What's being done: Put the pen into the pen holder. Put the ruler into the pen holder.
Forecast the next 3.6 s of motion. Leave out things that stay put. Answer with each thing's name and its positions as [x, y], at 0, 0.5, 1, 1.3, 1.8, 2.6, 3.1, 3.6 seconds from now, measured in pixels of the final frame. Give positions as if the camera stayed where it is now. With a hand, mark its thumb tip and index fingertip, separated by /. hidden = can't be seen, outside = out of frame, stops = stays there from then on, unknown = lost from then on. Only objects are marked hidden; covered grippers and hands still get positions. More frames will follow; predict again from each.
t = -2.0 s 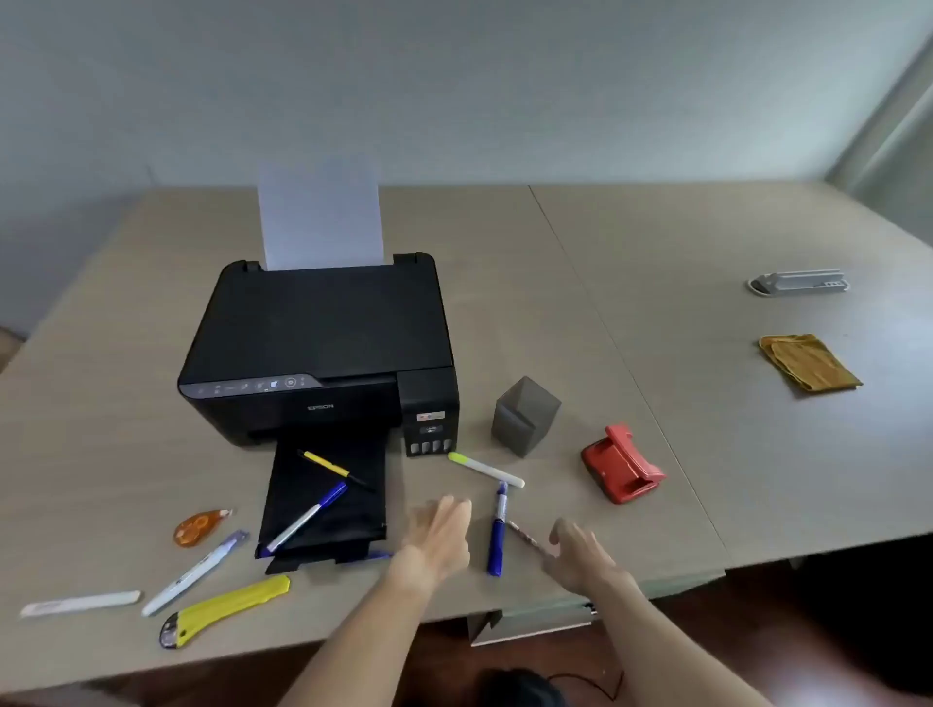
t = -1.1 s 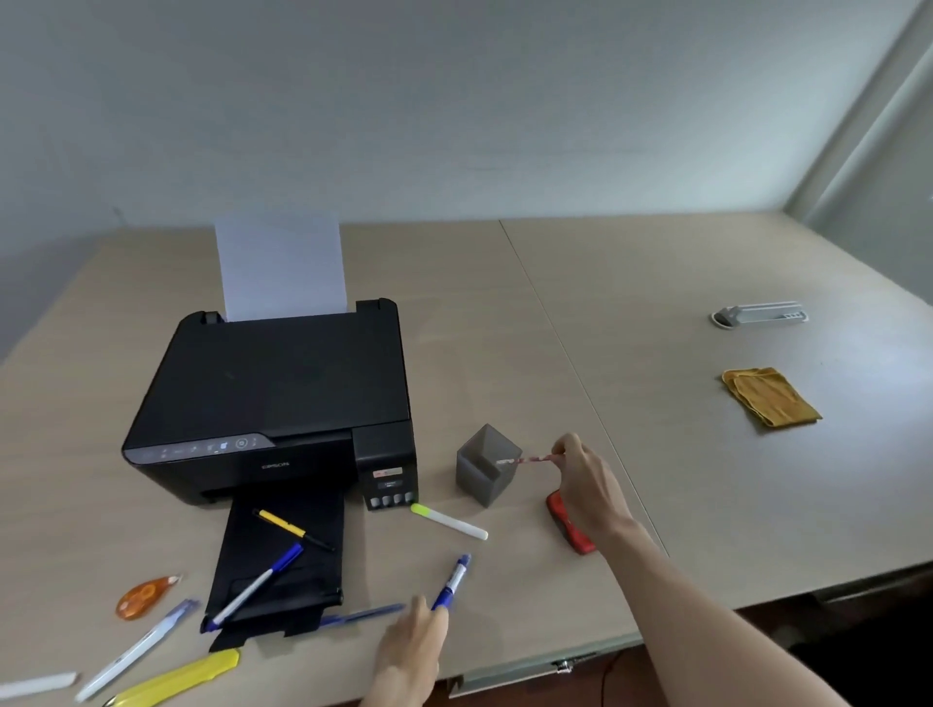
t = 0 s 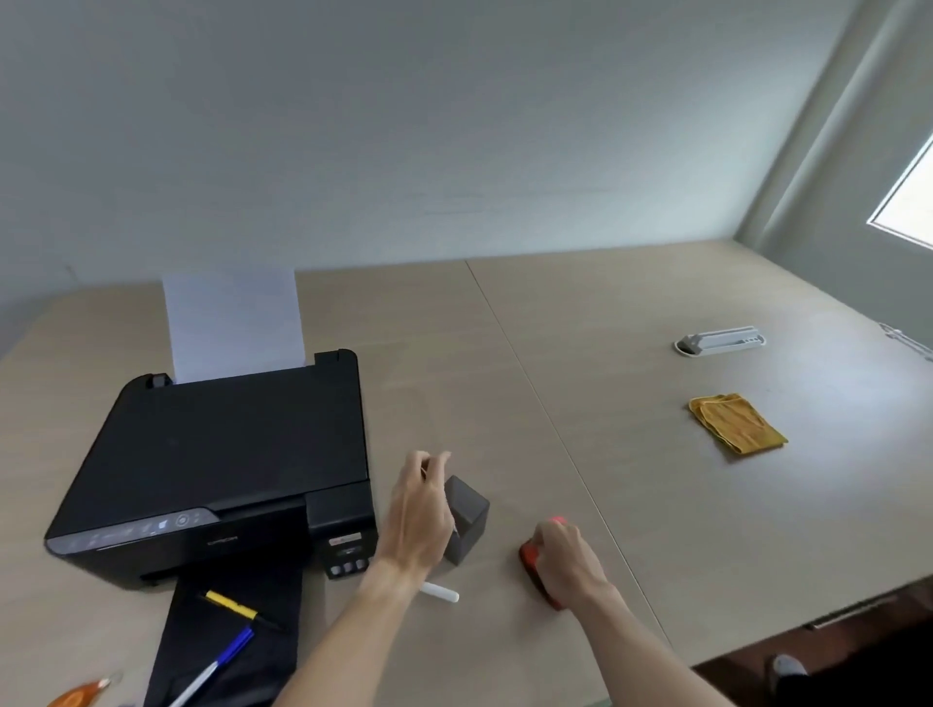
thick blue and white marker: [443, 519] [458, 515] [457, 499] stops
white highlighter with neon yellow cap: [434, 590] [434, 590] [434, 590] [403, 592] [409, 628] [475, 512] [487, 499] [487, 499]
white pen with blue cap: [210, 671] [210, 671] [210, 671] [203, 680] [255, 647] [370, 569] [444, 505] [461, 520]
left hand: [429, 486]/[448, 455] [445, 518]/[464, 531] [277, 703]/[288, 686] outside outside [359, 563]/[368, 565] [428, 490]/[439, 493] [386, 562]/[404, 564]
right hand: [550, 553]/[539, 556] [544, 576]/[528, 581] [450, 607]/[441, 588] [435, 614]/[432, 596] [439, 613]/[425, 616] [488, 508]/[477, 502] [567, 609]/[563, 611] [525, 604]/[514, 600]

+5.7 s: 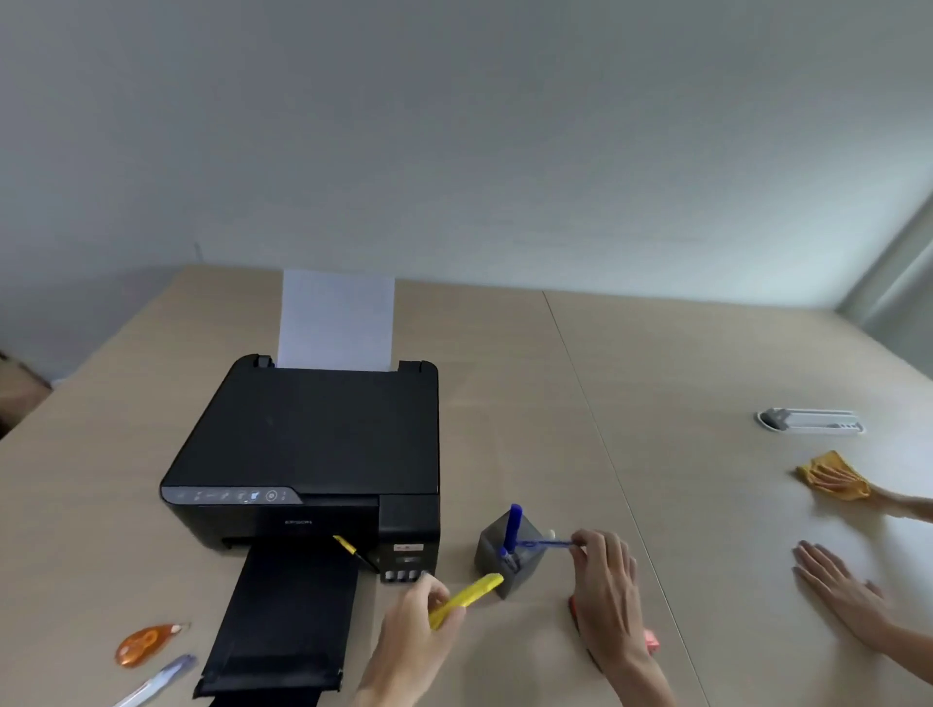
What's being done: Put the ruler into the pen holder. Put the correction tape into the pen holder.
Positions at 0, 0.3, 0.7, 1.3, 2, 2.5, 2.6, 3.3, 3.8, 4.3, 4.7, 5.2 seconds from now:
yellow utility knife: [458, 602] [464, 529] [497, 541] [508, 525] stops
yellow pen with black cap: [354, 552] [354, 552] [354, 552] [354, 552] [351, 546] [331, 575] [331, 582] [514, 561] [550, 544] stops
white correction pen with pale blue cap: [153, 684] [153, 684] [153, 684] [153, 684] [122, 694] [136, 665] [133, 647] [414, 536] [505, 528] [507, 520] [508, 518] [511, 555]
left hand: [462, 602]/[453, 605] [475, 527]/[473, 521] [504, 534]/[501, 512] [388, 600]/[400, 606] outside/[92, 697] [109, 690]/[96, 687] [116, 666]/[110, 661] [418, 533]/[428, 523] [507, 503]/[511, 503] [512, 510]/[520, 513] [514, 516]/[517, 493] [438, 580]/[440, 594]

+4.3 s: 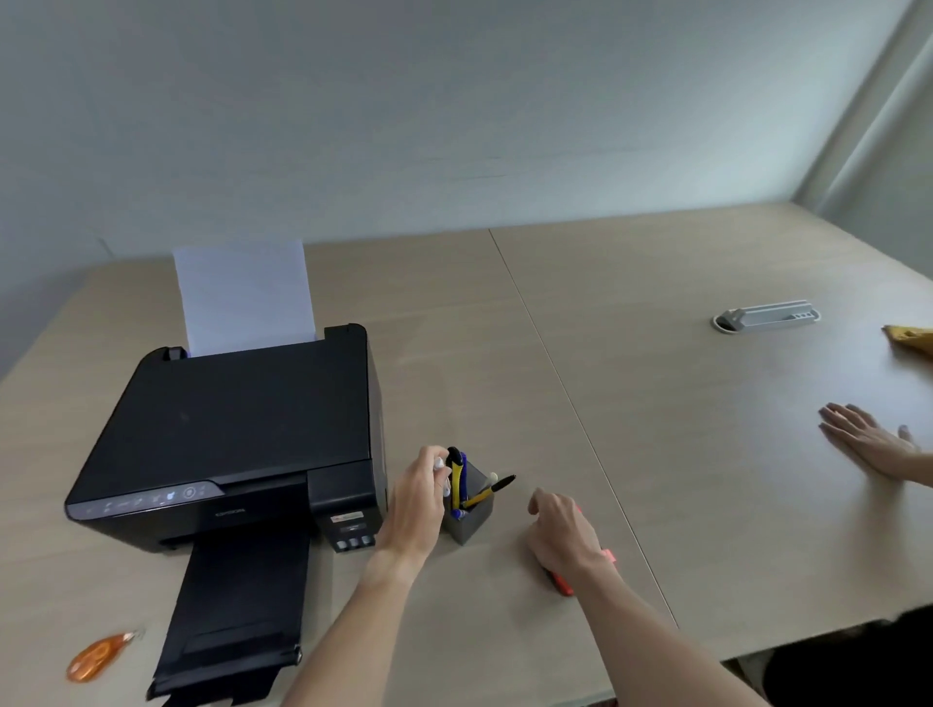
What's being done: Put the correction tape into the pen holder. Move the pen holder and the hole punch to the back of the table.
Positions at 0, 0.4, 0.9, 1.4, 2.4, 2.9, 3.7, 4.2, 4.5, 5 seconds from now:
yellow pen with black cap: [487, 493] [487, 493] [487, 493] [487, 493] [487, 493] [487, 493] [487, 493] [487, 493] [499, 476] [487, 469]
white correction pen with pale blue cap: [442, 474] [446, 471] [456, 506] [456, 506] [456, 506] [456, 506] [456, 506] [456, 506] hidden hidden
small white ruler: outside outside outside outside [25, 702] [297, 521] [429, 467] [440, 498] hidden hidden
orange correction tape: [98, 657] [98, 657] [98, 657] [98, 657] [90, 644] [373, 523] [468, 491] [469, 483] [477, 489] [464, 457]
gray square pen holder: [466, 507] [466, 507] [466, 507] [466, 507] [466, 507] [466, 507] [466, 507] [466, 508] [477, 503] [465, 488]
red hole punch: [577, 571] [577, 571] [577, 571] [577, 571] [577, 571] [577, 571] [577, 571] [577, 571] [557, 546] [559, 542]
left hand: [442, 464]/[451, 465] [447, 468]/[450, 444] [375, 546]/[382, 558] [62, 691]/[85, 700] [24, 703]/outside [289, 533]/[308, 504] [425, 442]/[439, 445] [447, 505]/[439, 465] [482, 519]/[449, 455] [445, 478]/[445, 443]
right hand: [547, 524]/[533, 515] [525, 544]/[527, 560] [425, 566]/[433, 588] [210, 596]/[224, 603] [82, 702]/[78, 661] [373, 531]/[368, 509] [476, 464]/[476, 465] [516, 487]/[517, 498] [558, 517]/[560, 516] [556, 555]/[561, 547]

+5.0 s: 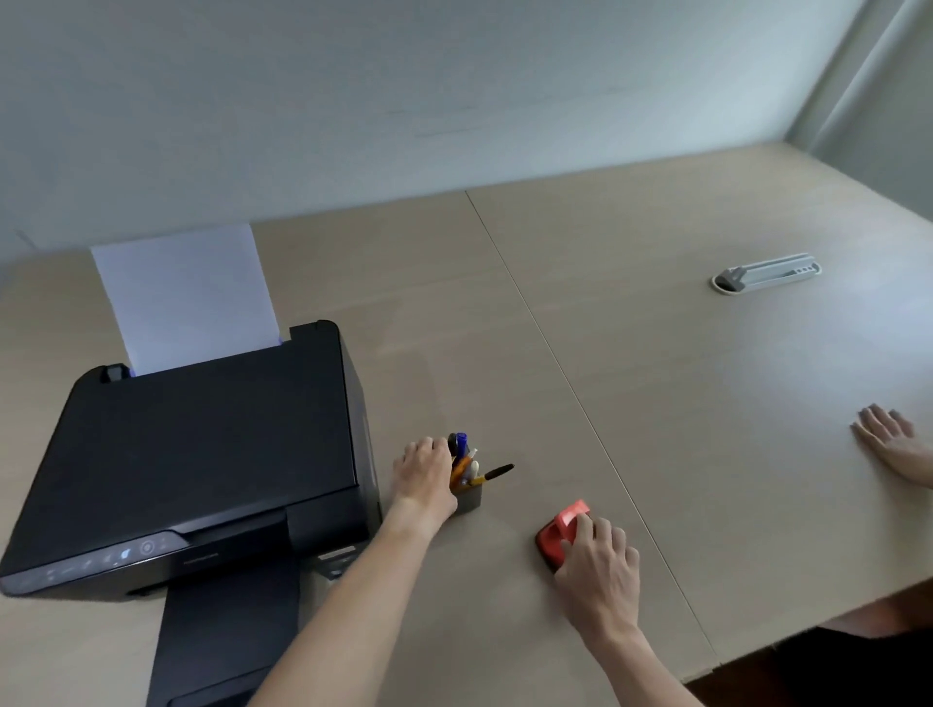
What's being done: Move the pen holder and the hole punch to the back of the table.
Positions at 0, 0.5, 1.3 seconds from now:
yellow pen with black cap: [488, 477] [443, 420] [434, 371]
orange correction tape: [462, 466] [421, 404] [409, 354]
gray square pen holder: [464, 490] [427, 438] [422, 391]
red hole punch: [567, 538] [533, 484] [472, 385]
left hand: [444, 492]/[439, 452] [408, 423]/[405, 394] [392, 369]/[389, 348]
right hand: [570, 564]/[574, 555] [535, 500]/[524, 465] [476, 371]/[461, 370]

